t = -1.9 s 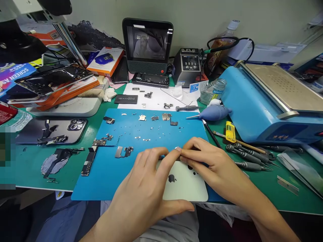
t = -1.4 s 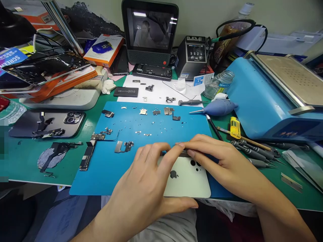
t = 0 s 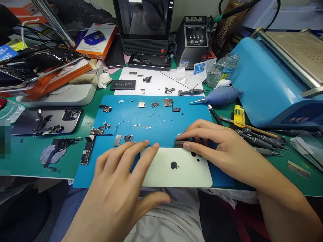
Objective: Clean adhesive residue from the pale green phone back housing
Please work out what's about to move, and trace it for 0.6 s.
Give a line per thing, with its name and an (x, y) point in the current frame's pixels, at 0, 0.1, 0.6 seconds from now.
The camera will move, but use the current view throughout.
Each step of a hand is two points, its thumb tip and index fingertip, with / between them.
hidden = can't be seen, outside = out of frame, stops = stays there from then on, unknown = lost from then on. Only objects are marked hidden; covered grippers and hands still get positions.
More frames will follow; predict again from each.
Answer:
left hand: (167, 187)/(156, 148) (162, 182)/(153, 148) (163, 183)/(157, 147)

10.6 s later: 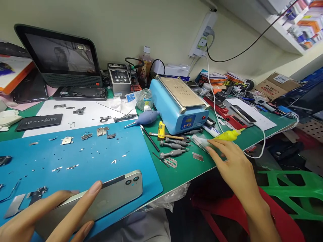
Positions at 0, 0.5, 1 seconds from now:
clear plastic film piece: (201, 142) (199, 141) (192, 147)
right hand: (210, 146)/(208, 142) (200, 136)/(198, 132) (196, 142)/(194, 141)

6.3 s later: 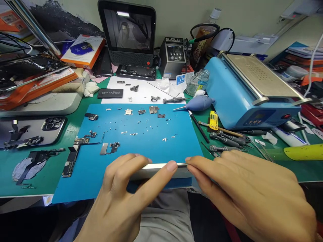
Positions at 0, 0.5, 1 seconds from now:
pale green phone back housing: (161, 171) (164, 169) (167, 176)
left hand: (129, 177)/(172, 165) (153, 172)/(168, 151) (173, 162)/(176, 161)
right hand: (194, 165)/(190, 168) (193, 161)/(188, 160) (192, 169)/(192, 174)

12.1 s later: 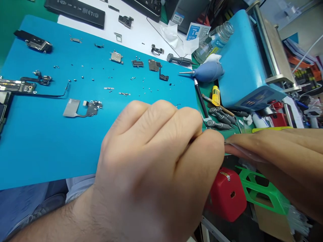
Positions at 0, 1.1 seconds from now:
left hand: (205, 131)/(198, 164) (212, 135)/(213, 140)

